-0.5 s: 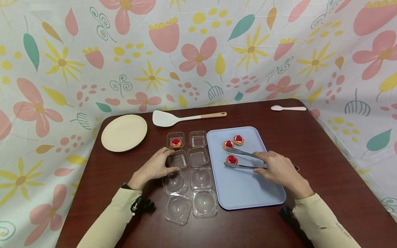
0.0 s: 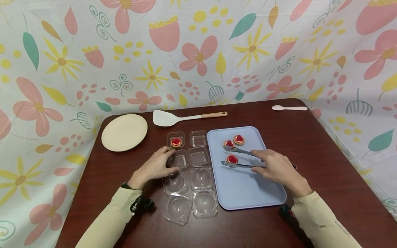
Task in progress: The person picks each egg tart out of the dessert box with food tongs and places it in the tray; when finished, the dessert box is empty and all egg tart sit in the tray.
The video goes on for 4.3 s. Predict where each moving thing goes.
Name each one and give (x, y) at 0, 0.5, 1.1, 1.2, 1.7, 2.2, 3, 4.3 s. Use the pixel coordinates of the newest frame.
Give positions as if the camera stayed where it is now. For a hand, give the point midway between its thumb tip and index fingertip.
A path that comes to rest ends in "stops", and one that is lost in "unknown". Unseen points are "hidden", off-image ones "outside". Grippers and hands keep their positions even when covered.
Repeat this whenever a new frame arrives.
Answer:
metal food tongs: (252, 159) (241, 152) (230, 144) (228, 143) (218, 139) (211, 135) (197, 136) (195, 136)
left hand: (183, 159) (182, 157) (178, 146) (178, 144) (178, 139) (181, 137) stops
right hand: (258, 161) (246, 153) (234, 145) (232, 144) (224, 139) (215, 135) (201, 135) (200, 140)

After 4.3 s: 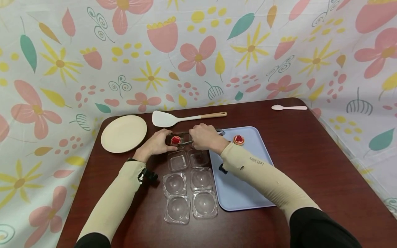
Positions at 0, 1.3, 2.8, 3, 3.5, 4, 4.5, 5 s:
metal food tongs: (194, 137) (205, 135) (252, 146) (257, 147) (263, 151) (264, 154) (265, 156) (268, 155)
egg tart with red topping: (176, 140) (185, 136) (231, 144) (235, 145) (242, 147) (244, 151) (244, 156) (244, 156)
right hand: (199, 141) (209, 137) (258, 148) (262, 150) (269, 153) (272, 156) stops

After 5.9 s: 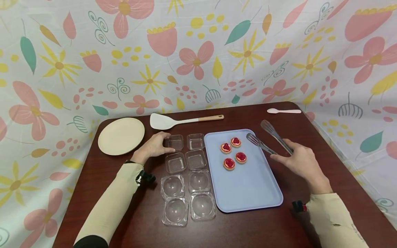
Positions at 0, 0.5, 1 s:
right hand: (283, 149) (291, 146) (293, 149)

